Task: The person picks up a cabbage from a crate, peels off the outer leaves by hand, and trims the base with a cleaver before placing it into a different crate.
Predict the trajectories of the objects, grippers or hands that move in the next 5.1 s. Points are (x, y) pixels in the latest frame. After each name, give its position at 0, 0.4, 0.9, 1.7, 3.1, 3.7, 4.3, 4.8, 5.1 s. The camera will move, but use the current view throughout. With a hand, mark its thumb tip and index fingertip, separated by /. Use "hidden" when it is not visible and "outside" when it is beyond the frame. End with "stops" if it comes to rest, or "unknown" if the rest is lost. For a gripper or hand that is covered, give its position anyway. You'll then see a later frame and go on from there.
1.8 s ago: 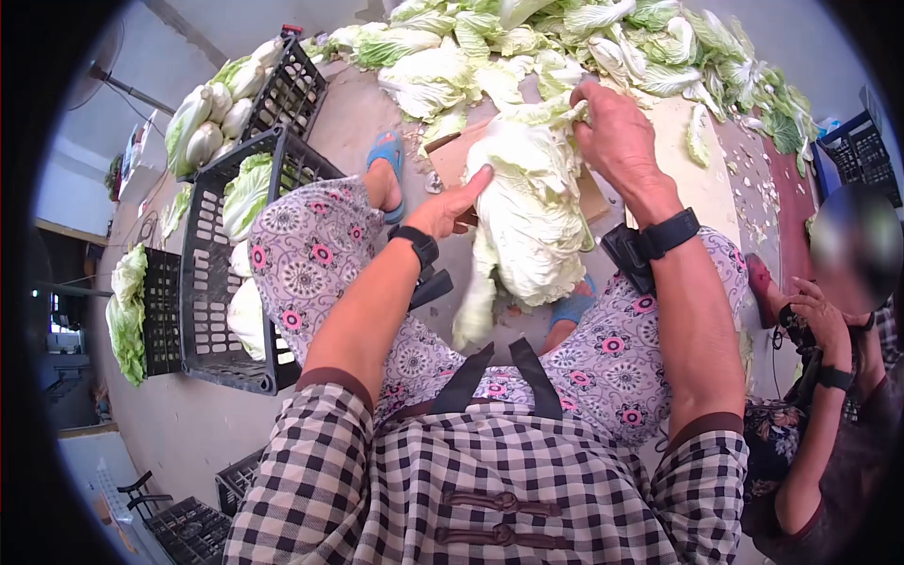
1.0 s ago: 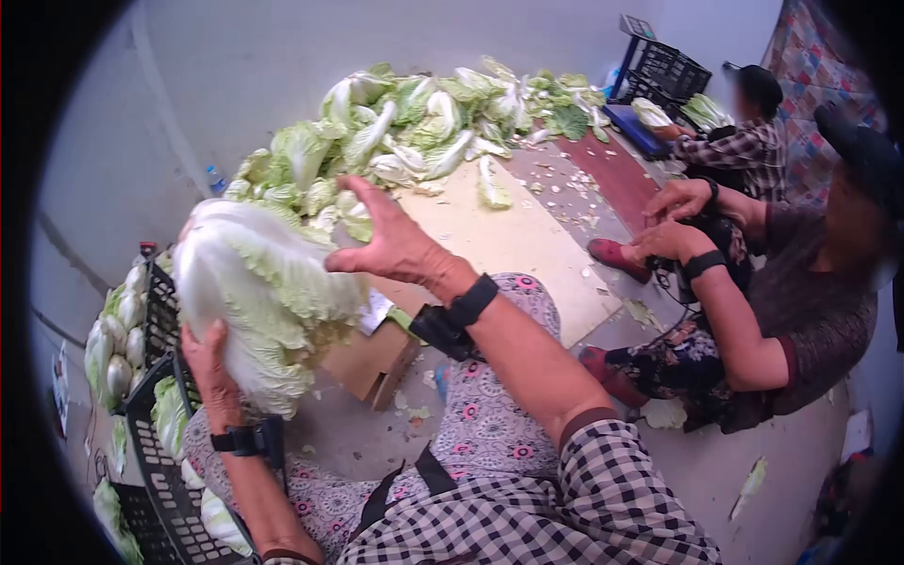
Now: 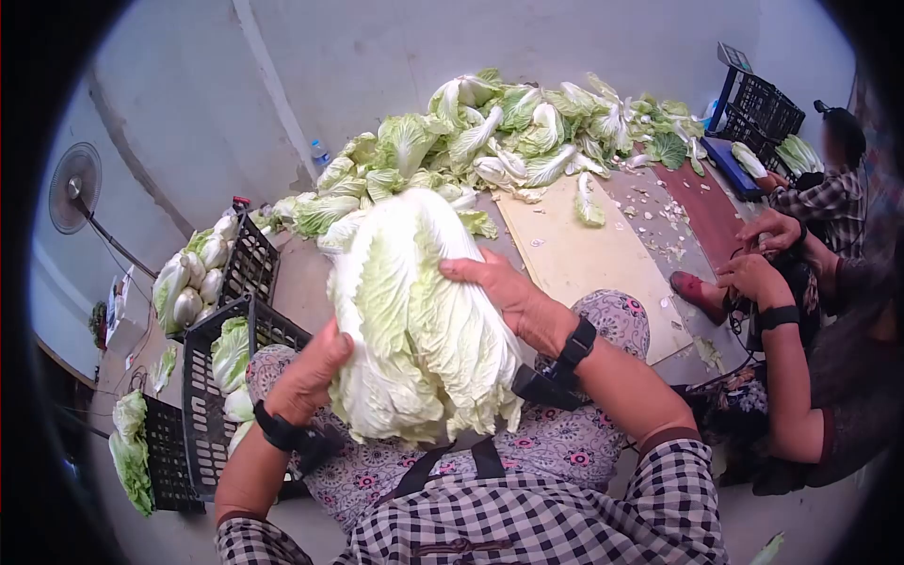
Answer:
large pale napa cabbage with ragged leaves: (417, 314) (395, 244) (378, 150) stops
green and white napa cabbage: (232, 353) (232, 353) (232, 353) (232, 353) (238, 358) (215, 331) (239, 346) (270, 234) (394, 227)
left hand: (348, 337)/(379, 304) (347, 258)/(367, 242) (289, 214)/(300, 211) (198, 418)/(198, 414) (201, 366)/(217, 366) (189, 326)/(182, 327) (238, 349)/(219, 332) (253, 263)/(235, 217) (364, 243)/(340, 172)
right hand: (442, 266)/(433, 251) (451, 184)/(457, 166) (454, 272)/(451, 249) (409, 307)/(407, 284) (418, 317)/(421, 300) (419, 309)/(424, 285) (441, 305)/(432, 282) (391, 278)/(387, 190) (400, 248)/(420, 192)

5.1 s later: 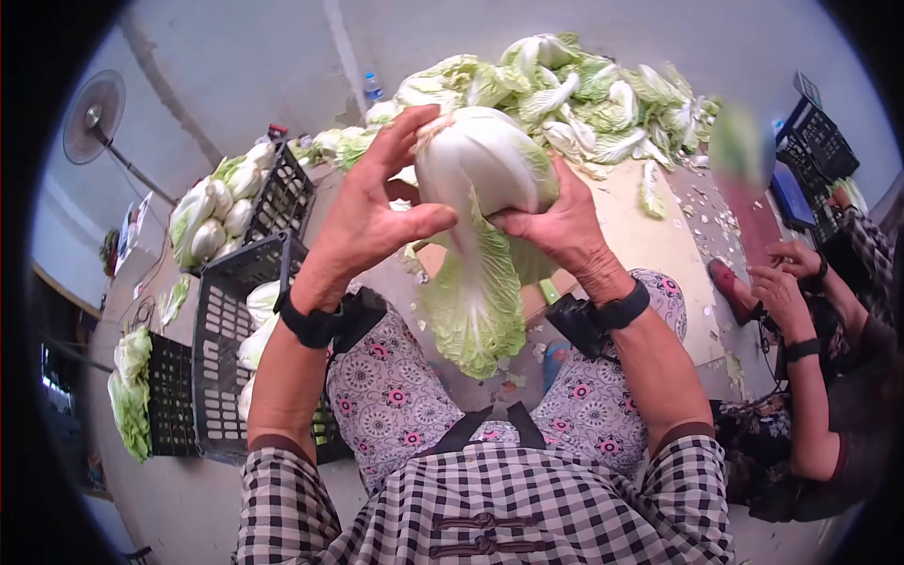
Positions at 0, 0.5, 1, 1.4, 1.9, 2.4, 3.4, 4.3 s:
green and white napa cabbage: (483, 191) (556, 240) (544, 212) (548, 194) (714, 200) (667, 294) hidden hidden
pale green napa cabbage: (259, 344) (259, 344) (259, 344) (259, 344) (259, 344) (259, 344) (259, 344) (285, 346)
left hand: (457, 210)/(430, 111) (442, 226)/(451, 176) (468, 182)/(461, 166) (467, 171)/(468, 149) (466, 186)/(478, 188) (452, 188)/(458, 191) (200, 322)/(206, 316) (240, 355)/(246, 365)
right hand: (491, 220)/(519, 155) (509, 231)/(499, 178) (492, 201)/(516, 171) (522, 182)/(543, 153) (761, 192)/(735, 171) (686, 292)/(691, 296) (520, 233)/(517, 204) (354, 288)/(367, 275)

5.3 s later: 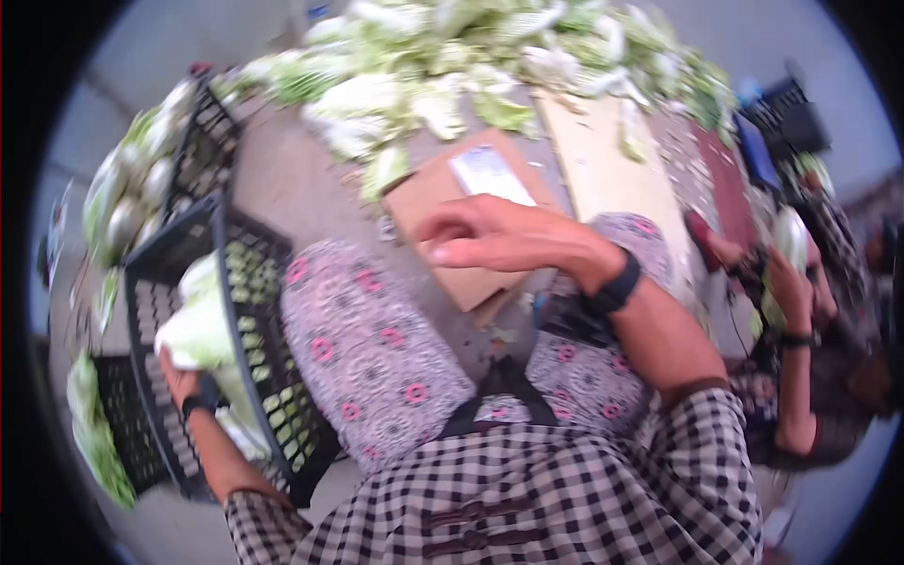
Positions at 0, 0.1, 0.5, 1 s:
pale green napa cabbage: (201, 332) (201, 329) (154, 310) (329, 200)
left hand: (189, 352)/(165, 340) (184, 351)/(157, 340) (107, 334)/(94, 327) (119, 203)/(142, 159)
right hand: (437, 260)/(425, 240) (446, 258)/(432, 236) (464, 248)/(448, 220) (502, 293)/(544, 96)

